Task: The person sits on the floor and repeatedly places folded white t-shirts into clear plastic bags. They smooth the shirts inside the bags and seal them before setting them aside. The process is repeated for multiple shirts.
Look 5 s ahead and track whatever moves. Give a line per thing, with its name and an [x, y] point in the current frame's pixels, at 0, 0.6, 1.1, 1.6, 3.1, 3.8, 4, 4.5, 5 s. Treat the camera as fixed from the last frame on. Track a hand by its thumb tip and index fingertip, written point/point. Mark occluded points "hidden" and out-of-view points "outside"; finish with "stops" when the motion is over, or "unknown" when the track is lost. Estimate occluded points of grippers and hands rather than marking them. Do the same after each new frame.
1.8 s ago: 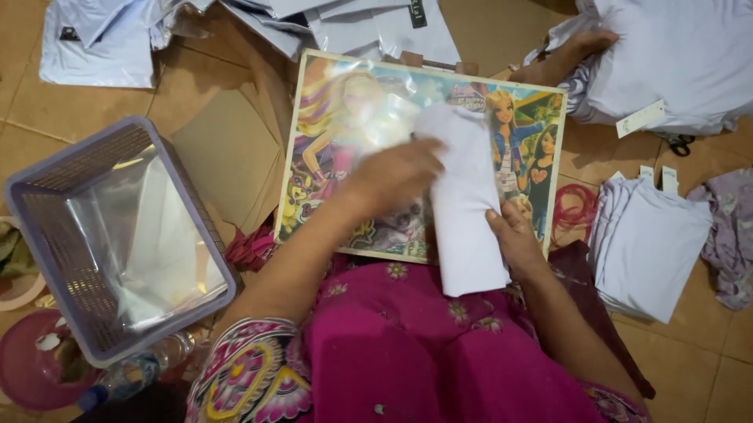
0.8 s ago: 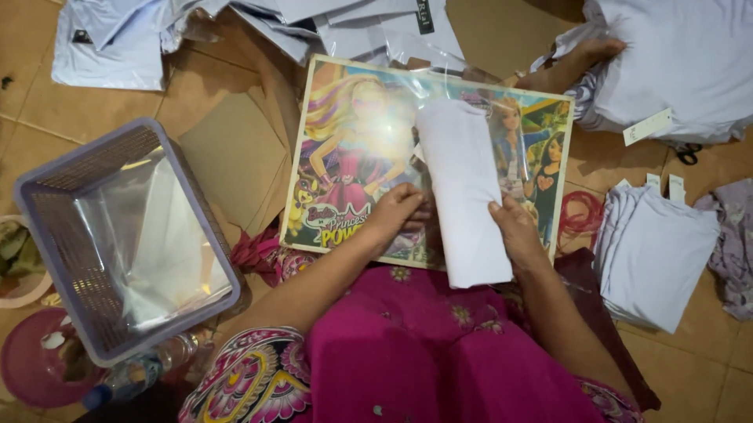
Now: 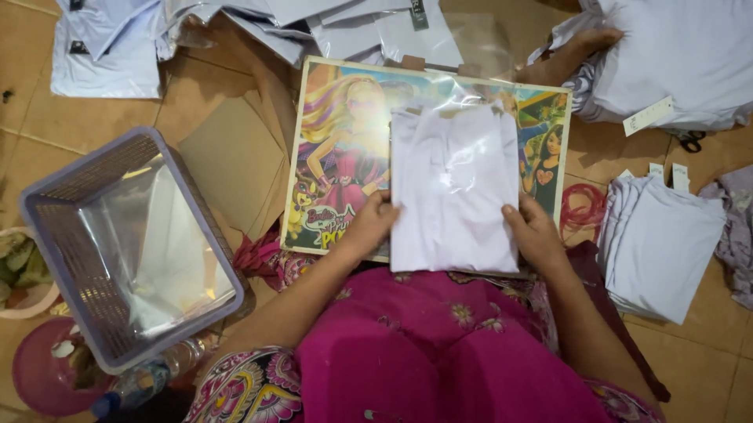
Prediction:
folded white t-shirt: [454, 190] [442, 192] [437, 204] [440, 206] [449, 115] [455, 110] stops
clear plastic bag: [454, 159] [446, 157] [442, 170] [447, 176] [446, 126] [456, 119] stops
left hand: [400, 210]/[397, 198] [387, 208]/[389, 189] [370, 221]/[373, 216] [370, 223]/[376, 224] [373, 195]/[389, 182] [412, 215]/[428, 203] stops
right hand: [508, 209]/[506, 200] [499, 203]/[511, 173] [495, 232]/[494, 233] [497, 248]/[492, 245] [469, 220]/[463, 200] [434, 233]/[439, 227] [438, 240]/[439, 233] [435, 239]/[441, 229] [431, 232]/[438, 226]

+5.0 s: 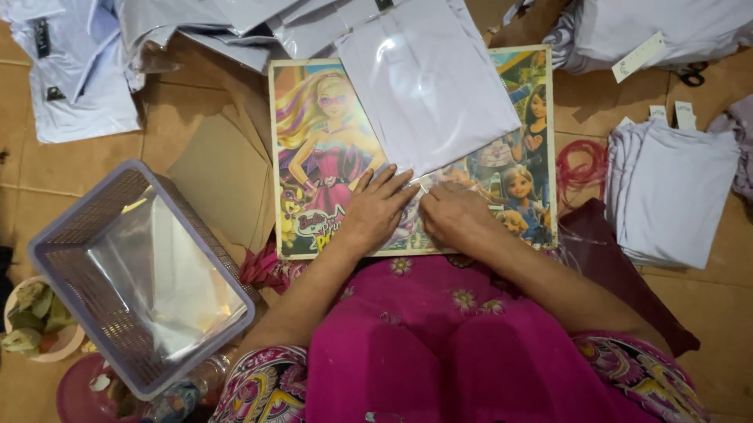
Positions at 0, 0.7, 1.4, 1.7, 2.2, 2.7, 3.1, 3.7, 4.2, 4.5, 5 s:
folded white t-shirt: [427, 85] [438, 115] [431, 129] [430, 131] [429, 145] [431, 142] [429, 141] [434, 156] [369, 159] [364, 161] outside
clear plastic bag: [429, 93] [438, 124] [431, 136] [429, 136] [429, 145] [431, 142] [429, 141] [434, 156] [369, 159] [364, 161] outside
left hand: [403, 205]/[419, 188] [387, 226]/[394, 204] [374, 223]/[379, 219] [375, 221]/[381, 218] [387, 208]/[383, 203] [386, 225]/[384, 191] [388, 235]/[379, 191] [406, 245]/[404, 190] [340, 209]/[338, 203] [335, 205]/[327, 197] outside
right hand: [424, 217]/[430, 209] [583, 350]/[593, 355] [505, 225]/[497, 203] [494, 240]/[490, 221] [495, 205]/[495, 187] [496, 200]/[506, 174] [503, 187]/[501, 188] [484, 208]/[484, 198] [483, 218]/[472, 212] stops

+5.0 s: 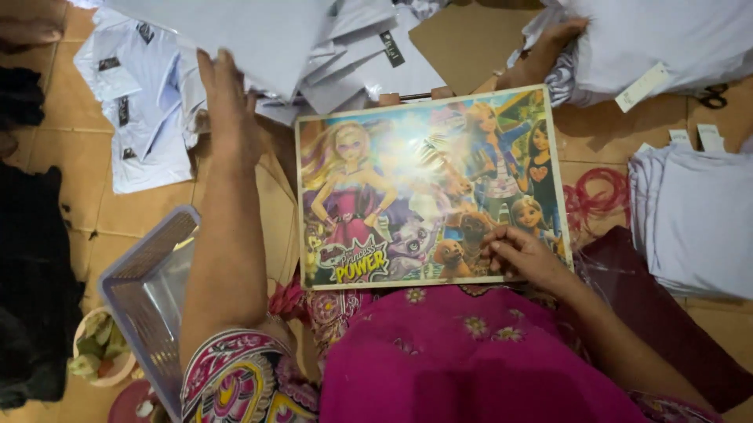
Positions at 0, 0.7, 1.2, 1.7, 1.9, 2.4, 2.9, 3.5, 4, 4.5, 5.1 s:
folded white t-shirt: [241, 29] [260, 25] [260, 25] [260, 25] [260, 25] [260, 25] [260, 25] hidden hidden hidden hidden
clear plastic bag: [241, 29] [260, 25] [260, 25] [260, 25] [260, 25] [260, 25] [260, 25] hidden hidden hidden hidden
folded white t-shirt: [701, 221] [701, 221] [701, 221] [701, 221] [701, 221] [701, 221] [711, 217] outside [681, 175] [461, 202] [487, 199]
clear plastic bag: [171, 294] [171, 294] [207, 291] [387, 176] [622, 162] [644, 123] [599, 132] [489, 160] [432, 183] [375, 174] [375, 174]
left hand: [225, 64]/[206, 56] [255, 309]/[246, 324] [239, 310]/[239, 312] [304, 229]/[304, 223] [416, 231]/[415, 229] [453, 244]/[454, 226] [450, 245]/[452, 225] [458, 236]/[461, 216] [429, 253]/[431, 225] [419, 241]/[409, 215] [463, 243]/[471, 221]
right hand: [493, 242]/[485, 244] [491, 239]/[482, 241] [493, 239]/[485, 238] [684, 230]/[687, 223] [732, 248]/[747, 242] outside outside outside outside/[748, 236] [512, 224]/[511, 201] [513, 218]/[510, 200]

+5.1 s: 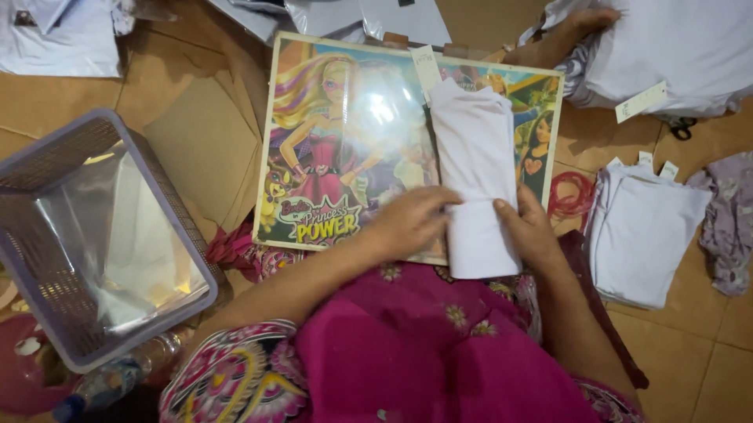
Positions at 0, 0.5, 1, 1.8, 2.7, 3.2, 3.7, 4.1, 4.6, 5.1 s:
folded white t-shirt: [476, 180] [551, 243] [514, 277] [488, 236] [482, 191] [459, 179] [458, 188] [443, 199] [438, 199] [454, 123]
clear plastic bag: [394, 135] [384, 149] [405, 146] [383, 139] [472, 145] [468, 146] [470, 153] [468, 165] [460, 170] [484, 131]
left hand: [447, 221]/[460, 200] [428, 215]/[432, 181] [426, 197]/[423, 195] [442, 186]/[436, 183] [427, 211]/[424, 208] [403, 198]/[407, 194] [393, 211]/[396, 191] [380, 213]/[384, 201] [366, 221]/[373, 223] [383, 191]/[384, 194]
right hand: [502, 206]/[501, 185] [585, 260]/[576, 254] [544, 282]/[523, 267] [502, 228]/[495, 223] [508, 205]/[507, 206] [510, 203]/[510, 181] [518, 217]/[520, 216] [506, 226]/[507, 230] [500, 239]/[500, 242] [514, 204]/[515, 198]

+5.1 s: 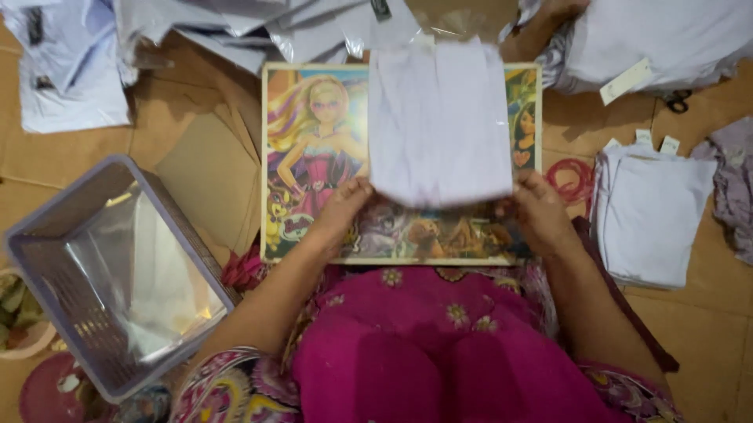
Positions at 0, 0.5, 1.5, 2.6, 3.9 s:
folded white t-shirt: [440, 123] [433, 119] [436, 101] [434, 102] [442, 134]
clear plastic bag: [440, 127] [433, 129] [437, 110] [435, 109] [441, 144]
left hand: [375, 196]/[377, 200] [373, 229]/[378, 213] [403, 203]/[418, 186] [403, 203]/[418, 185] [376, 228]/[389, 205]
right hand: [507, 194]/[507, 188] [520, 202]/[524, 178] [431, 233]/[437, 229] [428, 229]/[433, 217] [574, 357]/[569, 355]

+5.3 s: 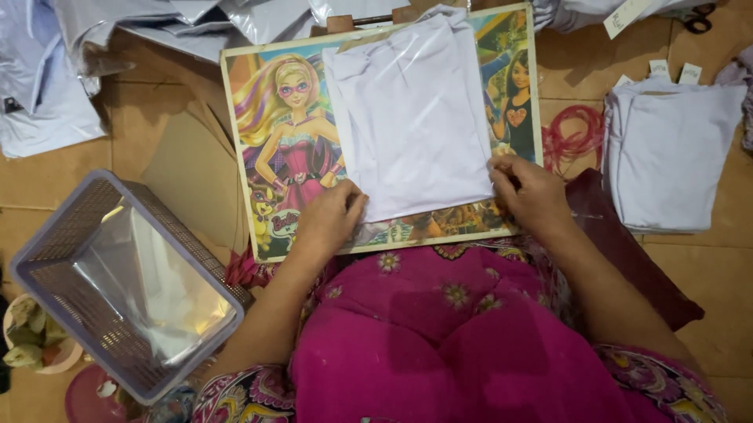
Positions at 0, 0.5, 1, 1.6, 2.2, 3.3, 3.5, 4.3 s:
folded white t-shirt: [412, 118] [416, 114] [433, 128] [236, 6] outside stops
clear plastic bag: [412, 118] [416, 114] [433, 128] [236, 6] outside stops
clear plastic bag: hidden hidden [105, 305] [105, 305] [105, 305] [161, 280] [213, 195] [457, 117]
left hand: [365, 202]/[360, 201] [368, 220]/[371, 194] [387, 241]/[378, 191] [140, 47]/[150, 26] [183, 251]/[188, 262] [157, 246]/[164, 273] [209, 216]/[204, 200] [410, 201]/[418, 181]
right hand: [490, 174]/[492, 162] [499, 175]/[504, 161] [490, 191]/[493, 190] [512, 186]/[497, 188] [495, 195]/[483, 199] [670, 169]/[674, 160] [685, 198]/[703, 193] [705, 199]/[722, 203]

